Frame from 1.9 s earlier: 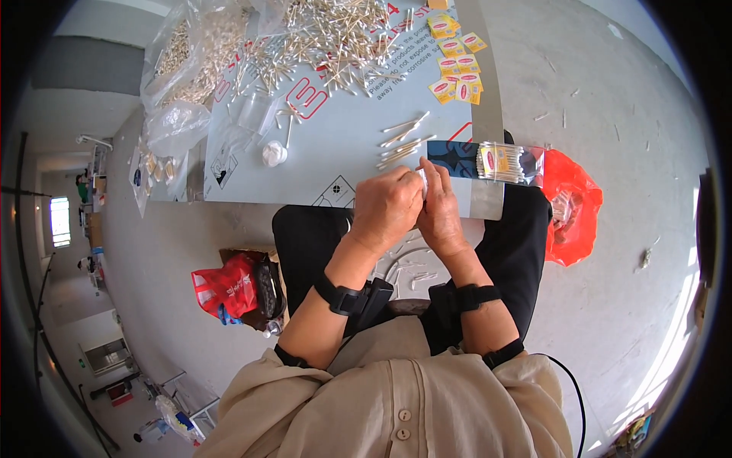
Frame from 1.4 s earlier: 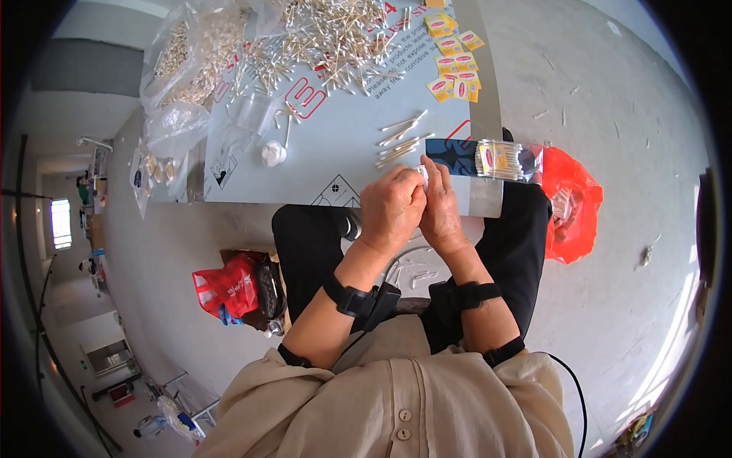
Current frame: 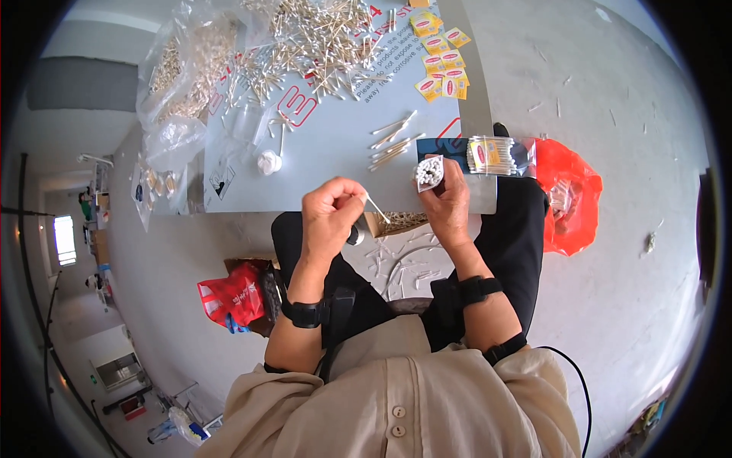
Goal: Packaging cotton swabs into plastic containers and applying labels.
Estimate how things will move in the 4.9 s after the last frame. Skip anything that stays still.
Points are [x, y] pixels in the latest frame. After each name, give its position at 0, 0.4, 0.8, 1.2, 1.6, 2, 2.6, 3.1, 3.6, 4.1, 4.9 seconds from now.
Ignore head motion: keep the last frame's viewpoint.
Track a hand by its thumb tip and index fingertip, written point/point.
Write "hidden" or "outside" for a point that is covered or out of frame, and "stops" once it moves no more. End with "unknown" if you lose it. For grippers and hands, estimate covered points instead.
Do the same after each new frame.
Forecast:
single wooden cotton swab: hidden hidden hidden [392, 154] [392, 152] [401, 181] hidden hidden hidden hidden hidden
left hand: [360, 196]/[361, 195] [374, 207]/[371, 203] [372, 199]/[373, 196] [377, 175]/[373, 171] [377, 175]/[371, 170] [380, 186]/[383, 178] [421, 190]/[427, 181] [421, 183]/[420, 174] [425, 179]/[410, 163] [429, 185]/[411, 166] [403, 180]/[403, 173]

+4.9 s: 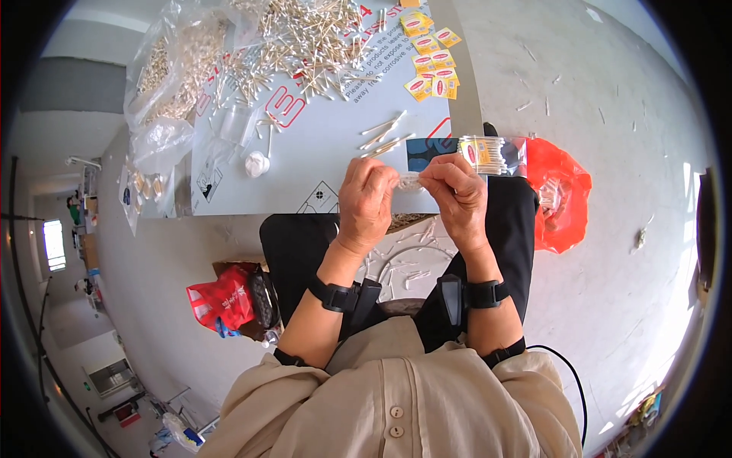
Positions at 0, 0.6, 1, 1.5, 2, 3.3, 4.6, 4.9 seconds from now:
clear cotton swab packet with yellow label: [408, 181] [402, 179] [403, 183] [405, 183] [402, 195] [410, 189] [402, 187] [412, 186]
left hand: [392, 180]/[393, 173] [404, 184]/[399, 169] [400, 186]/[399, 175] [390, 179]/[391, 176] [392, 187]/[395, 187] [409, 196]/[392, 168] [380, 158]/[388, 173] [390, 159]/[399, 183]
right hand: [422, 180]/[425, 171] [419, 186]/[422, 176] [421, 182]/[426, 178] [418, 181]/[425, 179] [410, 191]/[414, 189] [395, 211]/[390, 187] [412, 189]/[408, 182] [435, 169]/[416, 181]

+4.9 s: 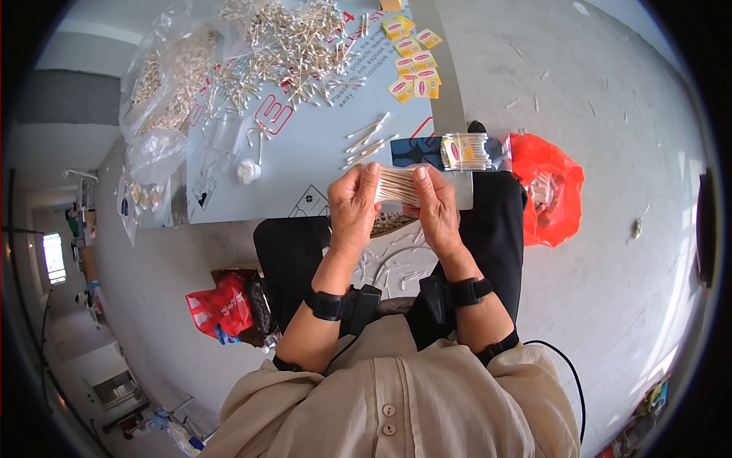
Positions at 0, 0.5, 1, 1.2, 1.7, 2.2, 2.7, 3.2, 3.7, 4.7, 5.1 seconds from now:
clear cotton swab packet with yellow label: [396, 185] [388, 184] [395, 185] [396, 182] [400, 184] [412, 182] [417, 195] [418, 194] [420, 194] [427, 191] [428, 195]
left hand: [372, 161]/[382, 183] [358, 165]/[369, 180] [371, 172]/[372, 175] [389, 182]/[376, 168] [387, 197]/[398, 181] [396, 190]/[399, 205] [393, 195]/[406, 211] [423, 210]/[420, 213] [408, 198]/[418, 203] [405, 196]/[415, 196] [427, 210]/[421, 213]
right hand: [417, 168]/[400, 181] [391, 198]/[399, 155] [406, 181]/[404, 161] [412, 176]/[408, 157] [425, 170]/[404, 150] [427, 170]/[413, 147] [444, 167]/[409, 147] [424, 167]/[415, 156] [437, 161]/[421, 153] [436, 164]/[427, 152] [426, 166]/[422, 157]

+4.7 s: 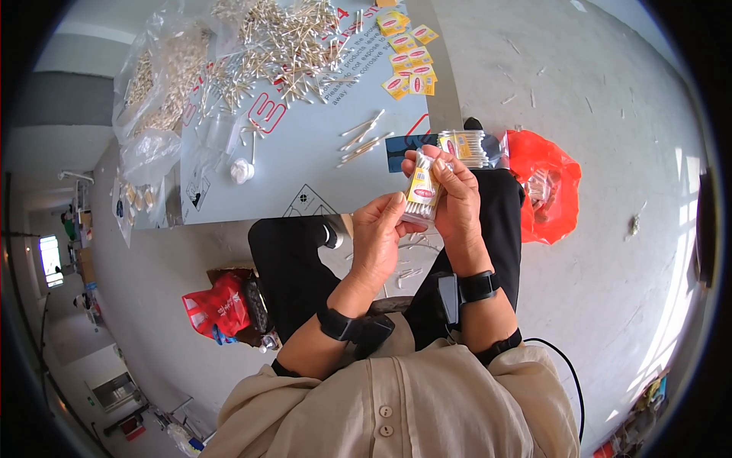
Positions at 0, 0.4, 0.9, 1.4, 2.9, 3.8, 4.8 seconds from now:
clear cotton swab packet with yellow label: [423, 189] [424, 193] [426, 196] [414, 190] [428, 207] [422, 199] [465, 146]
left hand: [401, 194]/[412, 194] [423, 208]/[418, 211] [414, 199]/[420, 207] [407, 199]/[407, 196] [433, 223]/[422, 197] [433, 220]/[420, 193] [389, 209]/[386, 196]
right hand: [433, 162]/[424, 150] [422, 164]/[419, 155] [428, 160]/[420, 152] [432, 159]/[413, 147] [435, 180]/[415, 188] [432, 197]/[423, 181] [497, 161]/[507, 134]

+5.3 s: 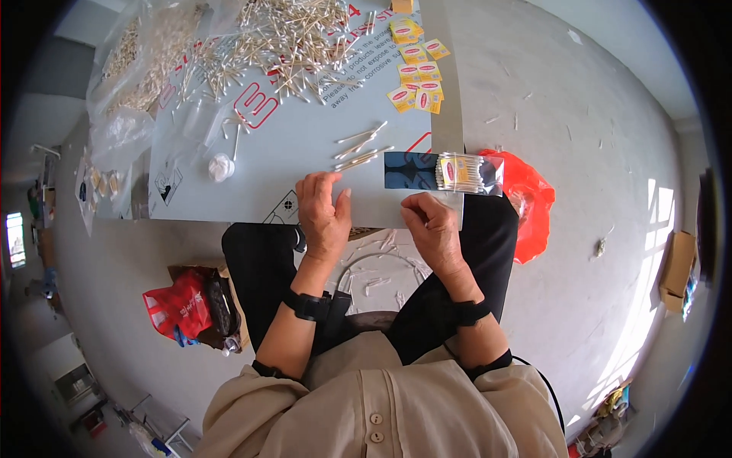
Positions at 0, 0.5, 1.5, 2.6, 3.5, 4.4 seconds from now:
left hand: [345, 194]/[342, 179] [343, 191]/[338, 176] [354, 184]/[350, 166] [355, 164]/[354, 161] [355, 153]/[352, 143] [354, 147]/[349, 144]
right hand: [407, 211]/[409, 207] [423, 196]/[429, 168] [393, 166]/[393, 144] [382, 175]/[383, 171] stops

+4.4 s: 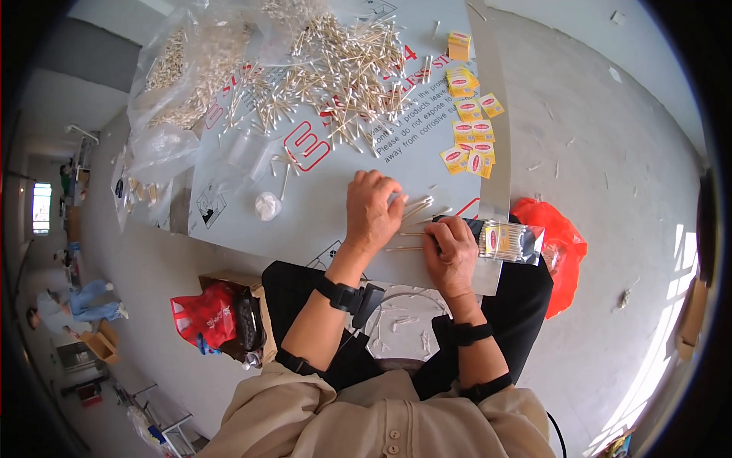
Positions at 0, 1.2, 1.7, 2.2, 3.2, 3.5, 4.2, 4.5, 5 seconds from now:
small bunch of loose cotton swabs: [413, 213] [408, 215] [408, 215] [408, 215] [408, 215] [418, 213] [424, 223] stops
left hand: [404, 201]/[400, 198] [379, 149]/[373, 149] [372, 173]/[373, 174] [416, 155]/[420, 151] [401, 166]/[401, 165] [415, 218]/[400, 182] [399, 212]/[381, 179] [415, 209]/[390, 178] [428, 236]/[400, 195]
right hand: [430, 235]/[432, 233] [429, 235]/[431, 233] [430, 234]/[432, 233] [429, 235]/[430, 232] [429, 233]/[431, 232] [440, 232]/[442, 223] [458, 193]/[451, 174] [470, 195]/[452, 176] [470, 191]/[454, 172]

